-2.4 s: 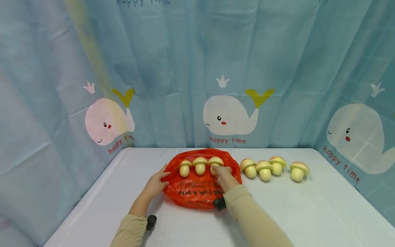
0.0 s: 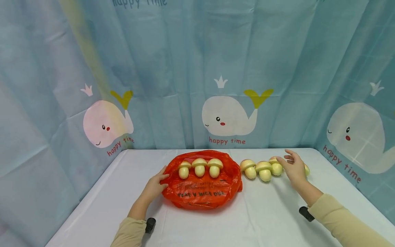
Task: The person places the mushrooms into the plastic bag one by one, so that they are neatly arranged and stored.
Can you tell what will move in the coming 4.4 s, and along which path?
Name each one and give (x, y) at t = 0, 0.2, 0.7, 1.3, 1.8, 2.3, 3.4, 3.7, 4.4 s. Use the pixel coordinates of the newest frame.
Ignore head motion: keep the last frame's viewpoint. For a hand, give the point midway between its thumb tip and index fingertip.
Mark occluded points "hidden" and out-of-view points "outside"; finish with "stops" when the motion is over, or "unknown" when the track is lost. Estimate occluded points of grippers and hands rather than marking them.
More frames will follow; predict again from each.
cream toy mushroom with pinkish cap: (306, 170) (306, 170) (306, 170) (306, 170) (298, 171) (299, 172) (292, 169) (285, 168) (269, 167)
right hand: (280, 154) (289, 154) (297, 156) (300, 162) (297, 165) (297, 168) (289, 165) (282, 163) (263, 164)

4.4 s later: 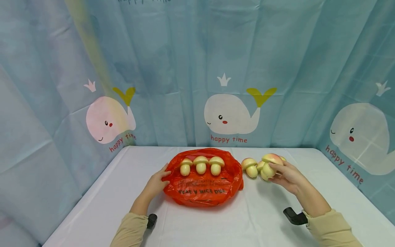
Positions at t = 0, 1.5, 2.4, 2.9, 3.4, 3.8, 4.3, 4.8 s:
cream toy mushroom with pinkish cap: (271, 165) (241, 160) (222, 161) (212, 165) (204, 169) (195, 172) (188, 180) (182, 182)
right hand: (265, 163) (237, 158) (218, 159) (206, 166) (199, 169) (193, 172) (185, 180) (180, 181)

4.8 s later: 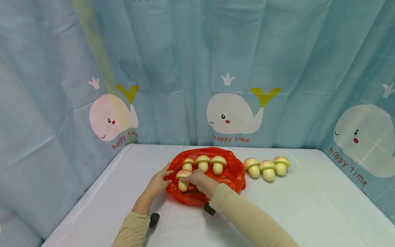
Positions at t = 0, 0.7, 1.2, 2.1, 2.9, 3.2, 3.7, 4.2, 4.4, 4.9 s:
right hand: (182, 180) (184, 181) (188, 175) (216, 162) (244, 160) (252, 158) (264, 155) (277, 154) (278, 156) (279, 157)

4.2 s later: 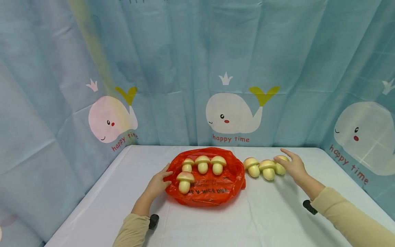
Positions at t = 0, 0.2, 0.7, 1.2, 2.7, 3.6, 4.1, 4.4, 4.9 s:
cream toy mushroom with pinkish cap: (281, 165) (281, 165) (281, 165) (281, 165) (285, 164) (279, 160) (271, 158) (266, 158) (253, 156)
right hand: (276, 153) (278, 155) (278, 156) (278, 156) (285, 157) (280, 155) (267, 154) (260, 156) (247, 152)

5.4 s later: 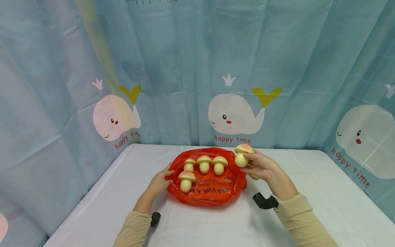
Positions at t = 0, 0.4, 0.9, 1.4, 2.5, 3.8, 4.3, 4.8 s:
cream toy mushroom with pinkish cap: (243, 155) (236, 155) (223, 157) (211, 159) (207, 180) stops
right hand: (239, 151) (234, 153) (220, 156) (207, 157) (204, 174) stops

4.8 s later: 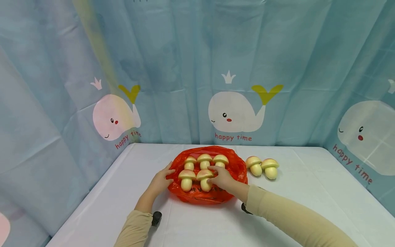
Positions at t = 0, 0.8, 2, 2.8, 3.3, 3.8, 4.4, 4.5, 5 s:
cream toy mushroom with pinkish cap: (270, 169) (270, 169) (270, 169) (270, 169) (271, 169) (273, 170) (272, 166) (271, 164) (266, 162)
right hand: (203, 175) (206, 175) (250, 154) (262, 162) (262, 164) (265, 164) (267, 159) (266, 158) (261, 155)

